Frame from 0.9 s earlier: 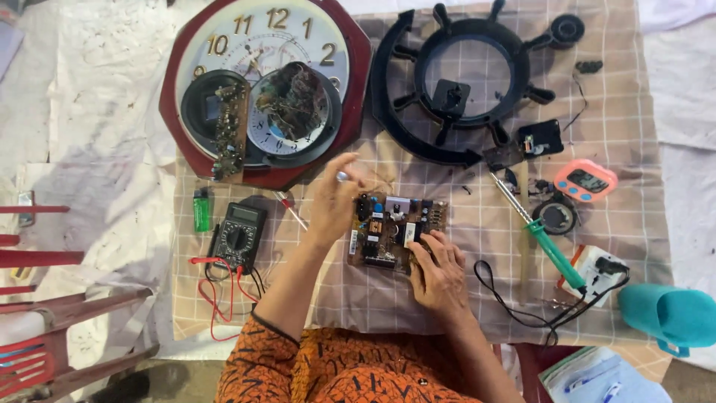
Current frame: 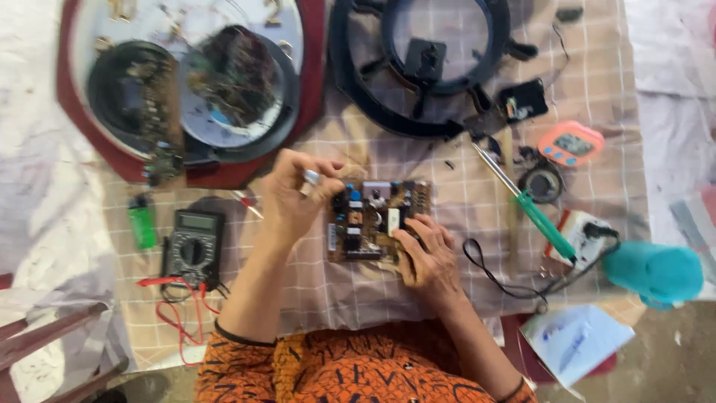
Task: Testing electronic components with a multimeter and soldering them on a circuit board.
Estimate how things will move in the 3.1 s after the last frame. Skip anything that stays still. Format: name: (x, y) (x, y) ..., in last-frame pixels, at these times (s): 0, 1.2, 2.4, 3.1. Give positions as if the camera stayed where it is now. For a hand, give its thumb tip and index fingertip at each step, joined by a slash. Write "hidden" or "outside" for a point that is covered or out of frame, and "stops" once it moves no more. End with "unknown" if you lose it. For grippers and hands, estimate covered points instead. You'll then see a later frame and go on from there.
small silver-white tool: (311, 180) (319, 187) (309, 185) (286, 248)
left hand: (340, 180)/(319, 171) (323, 193)/(320, 186) (321, 186)/(307, 190) (301, 245)/(300, 242)
right hand: (399, 248)/(393, 232) (401, 246)/(393, 231) (401, 247)/(393, 230) (440, 320)/(426, 303)

